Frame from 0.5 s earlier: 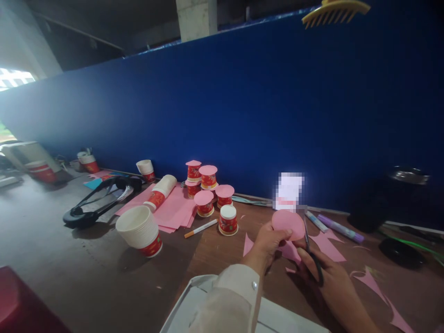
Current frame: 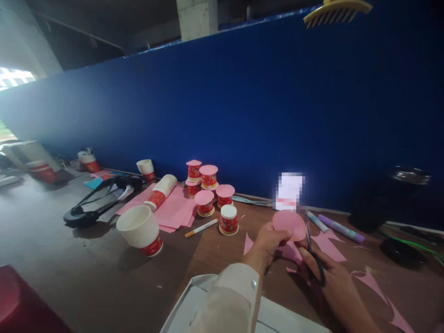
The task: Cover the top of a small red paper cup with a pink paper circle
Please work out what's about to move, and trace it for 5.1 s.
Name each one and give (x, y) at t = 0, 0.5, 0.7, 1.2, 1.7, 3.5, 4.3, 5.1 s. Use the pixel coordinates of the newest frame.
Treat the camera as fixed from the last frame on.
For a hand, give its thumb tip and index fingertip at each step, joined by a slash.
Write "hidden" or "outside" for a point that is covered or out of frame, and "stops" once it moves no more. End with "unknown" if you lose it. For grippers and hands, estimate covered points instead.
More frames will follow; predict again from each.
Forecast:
pink paper circle: (289, 225) (289, 224) (289, 225) (289, 225) (290, 225) (284, 215) (294, 223) (293, 224)
black-handled scissors: (311, 252) (310, 252) (310, 252) (310, 252) (310, 252) (307, 261) stops
pink paper sheet with cutouts: (291, 252) (290, 252) (290, 252) (290, 253) (290, 252) (296, 263) stops
left hand: (294, 234)/(289, 229) (296, 233)/(290, 227) (296, 233)/(290, 228) (296, 234)/(291, 228) (295, 234)/(290, 228) (287, 220)/(281, 221) (293, 225)/(287, 228) (294, 223)/(287, 228)

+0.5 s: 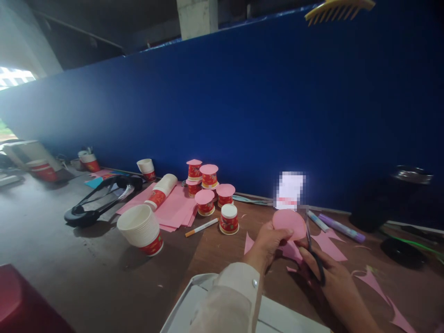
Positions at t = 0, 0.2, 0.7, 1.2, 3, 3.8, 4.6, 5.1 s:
pink paper circle: (289, 224) (289, 224) (290, 224) (290, 225) (284, 214) (294, 222) stops
black-handled scissors: (311, 252) (311, 252) (311, 252) (310, 252) (307, 261) stops
pink paper sheet with cutouts: (291, 252) (290, 252) (291, 252) (291, 252) (297, 262) stops
left hand: (296, 233)/(290, 227) (296, 232)/(290, 227) (297, 233)/(291, 228) (295, 234)/(291, 227) (288, 220)/(281, 221) (294, 224)/(288, 228) stops
right hand: (296, 266)/(293, 252) (296, 265)/(292, 252) (297, 264)/(291, 253) (298, 265)/(292, 254) (296, 263)/(289, 254) (295, 257)/(292, 252) (295, 257)/(290, 257) (295, 258)/(291, 265)

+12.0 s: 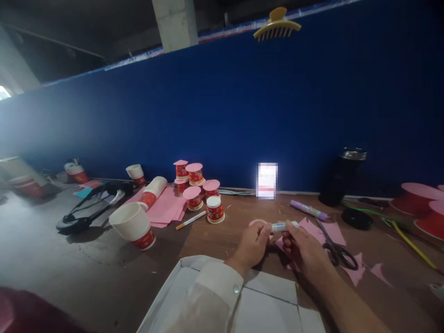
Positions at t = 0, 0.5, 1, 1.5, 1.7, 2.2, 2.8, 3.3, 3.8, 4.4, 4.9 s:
pink paper circle: (259, 225) (263, 230) (263, 230) (265, 233) (266, 235) (266, 234) (266, 234) (266, 234) (267, 236) (268, 234) (270, 238)
white and light blue glue stick: (283, 226) (314, 219) (297, 221) (287, 225) (289, 226) (287, 229) (291, 228) (285, 229) (287, 231) (286, 231) (290, 228)
small clear glue cap: (268, 228) (254, 222) (242, 217) (246, 209) stops
left hand: (269, 222)/(273, 237) (260, 217)/(262, 234) (245, 223)/(237, 210) (260, 237)/(262, 240) (260, 237)/(264, 238) (262, 243)/(264, 242) (262, 244)/(264, 243) (264, 244)/(265, 243) (274, 249)/(266, 245) (258, 231)/(260, 231) (261, 238)/(265, 238)
right hand: (284, 221)/(286, 234) (309, 211)/(312, 226) (302, 216)/(299, 220) (291, 219)/(286, 220) (294, 218)/(290, 221) (289, 224)/(283, 222) (294, 218)/(286, 220) (285, 222)/(280, 222) (289, 221)/(284, 222) (286, 223)/(281, 224) (292, 218)/(287, 221)

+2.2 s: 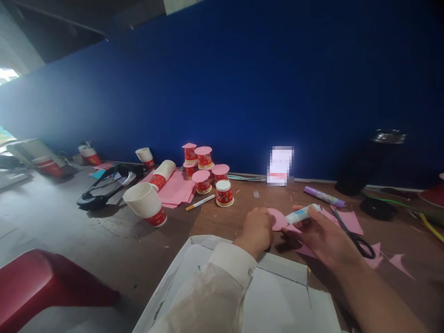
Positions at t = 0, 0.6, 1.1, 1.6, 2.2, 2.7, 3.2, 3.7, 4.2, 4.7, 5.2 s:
white and light blue glue stick: (301, 215) (306, 213) (299, 215) (302, 216) (300, 217) (305, 214) (307, 212) (304, 214) (297, 216) (295, 217) (291, 216)
left hand: (271, 227)/(273, 227) (271, 228)/(273, 228) (274, 228)/(275, 227) (284, 233)/(275, 229) (268, 215)/(270, 216) (271, 222)/(275, 223) (277, 231)/(277, 230) (291, 236)/(281, 222) (277, 221)/(278, 223) (283, 221)/(281, 221) (274, 216)/(275, 221)
right hand: (305, 210)/(297, 208) (311, 204)/(300, 206) (300, 207)/(294, 208) (305, 206)/(299, 208) (302, 208)/(295, 209) (308, 203)/(301, 207) (312, 203)/(305, 206) (309, 203)/(301, 207) (298, 210)/(293, 209) (299, 209)/(293, 209) (284, 215)/(288, 225)

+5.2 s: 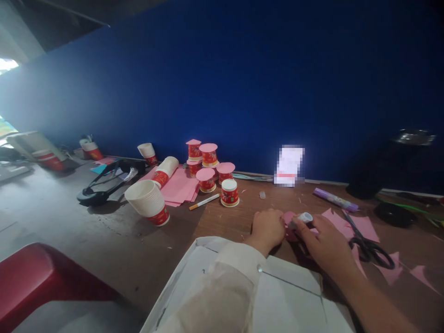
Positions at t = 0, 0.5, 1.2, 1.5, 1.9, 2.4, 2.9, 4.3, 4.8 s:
white and light blue glue stick: (302, 220) (298, 219) (309, 220) (298, 219) (298, 221) (317, 221) (296, 221) hidden (325, 208)
left hand: (283, 218)/(284, 224) (285, 218)/(285, 224) (283, 219)/(285, 224) (285, 218)/(285, 224) (283, 218)/(283, 225) (284, 220)/(285, 225) (284, 219)/(284, 224) (282, 213)/(287, 218) (284, 206)/(278, 200)
right hand: (295, 218)/(298, 228) (290, 219)/(292, 223) (301, 218)/(310, 231) (292, 219)/(298, 228) (292, 222)/(301, 233) (310, 218)/(310, 226) (290, 221)/(293, 227) unknown

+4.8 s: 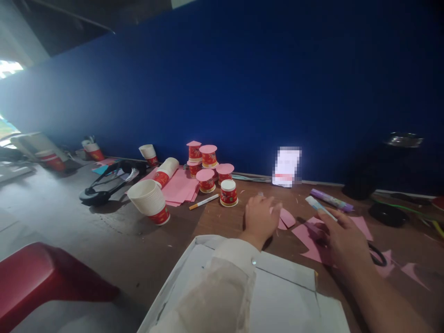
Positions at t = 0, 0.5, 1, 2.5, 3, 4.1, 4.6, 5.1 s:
pink paper circle: (284, 218) (284, 218) (284, 218) (284, 218) (284, 218) (282, 219) (285, 201) (298, 209)
white and light blue glue stick: (320, 207) (326, 206) (339, 207) (320, 212) (318, 220) (317, 218) (317, 218) hidden
small clear glue cap: (260, 194) (272, 198) (286, 201) (292, 206) hidden hidden hidden hidden
left hand: (281, 206)/(276, 200) (262, 198)/(258, 195) (283, 203)/(286, 200) (288, 207)/(288, 207) (272, 210)/(263, 209) (270, 217)/(268, 214) (276, 203)/(267, 190) (290, 207)/(285, 206)
right hand: (315, 207)/(315, 208) (310, 208)/(308, 207) (313, 206)/(310, 211) (303, 210)/(304, 218) (315, 215)/(312, 214) (299, 222)/(294, 224) (305, 209)/(300, 214) unknown

